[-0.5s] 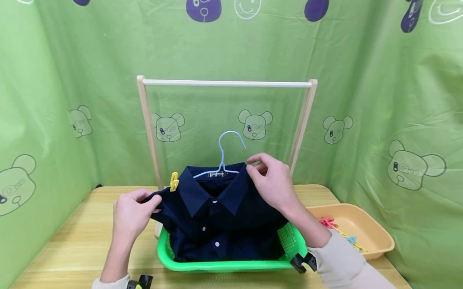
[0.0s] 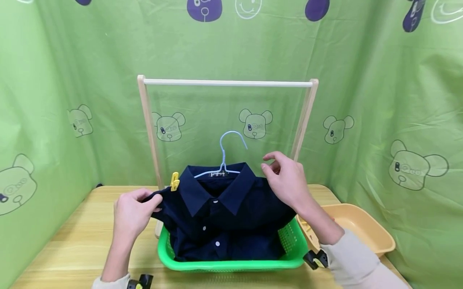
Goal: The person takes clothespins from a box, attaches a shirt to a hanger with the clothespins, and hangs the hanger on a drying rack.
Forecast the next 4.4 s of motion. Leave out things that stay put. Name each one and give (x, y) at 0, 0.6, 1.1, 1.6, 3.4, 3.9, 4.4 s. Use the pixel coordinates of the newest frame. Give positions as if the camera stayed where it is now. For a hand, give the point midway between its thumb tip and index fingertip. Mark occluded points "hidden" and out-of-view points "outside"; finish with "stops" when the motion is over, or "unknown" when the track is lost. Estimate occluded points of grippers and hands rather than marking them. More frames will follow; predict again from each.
right hand: (273, 162) (288, 167) (300, 173) (309, 183) (339, 223) unknown

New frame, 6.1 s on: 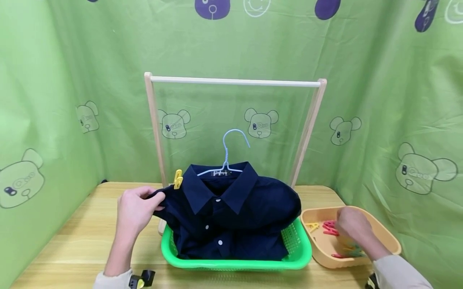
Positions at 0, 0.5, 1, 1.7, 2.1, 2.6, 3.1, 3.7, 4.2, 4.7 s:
yellow clothespin: hidden hidden hidden (330, 201) (325, 201) (310, 195) (302, 177) (290, 165) (279, 165) (272, 168)
right hand: (351, 222) (348, 219) (342, 215) (334, 201) (329, 201) (318, 189) (312, 173) (301, 163) (292, 161) (286, 163)

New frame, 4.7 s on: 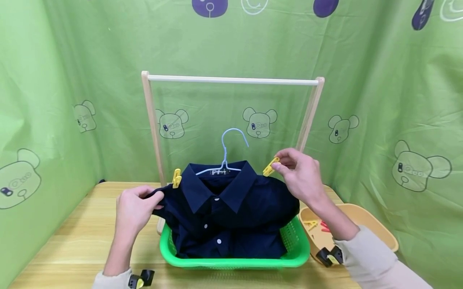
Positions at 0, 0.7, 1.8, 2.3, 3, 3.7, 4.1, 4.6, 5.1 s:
light blue wire hanger: (224, 162) (225, 163) (226, 166) (227, 167) (227, 167) (228, 167) (230, 167) (233, 166) (234, 165)
yellow clothespin: (176, 178) (176, 178) (178, 179) (178, 180) (178, 180) (181, 181) (183, 181) (186, 179) (187, 177)
yellow clothespin: (271, 166) (268, 169) (264, 175) (262, 179) (261, 178) (264, 178) (265, 177) stops
right hand: (285, 161) (281, 163) (276, 167) (274, 170) (273, 171) (275, 170) stops

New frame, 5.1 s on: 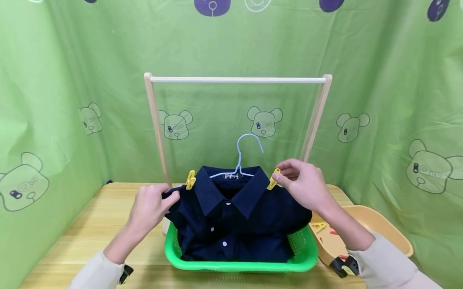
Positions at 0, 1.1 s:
yellow clothespin: (274, 179) (272, 169)

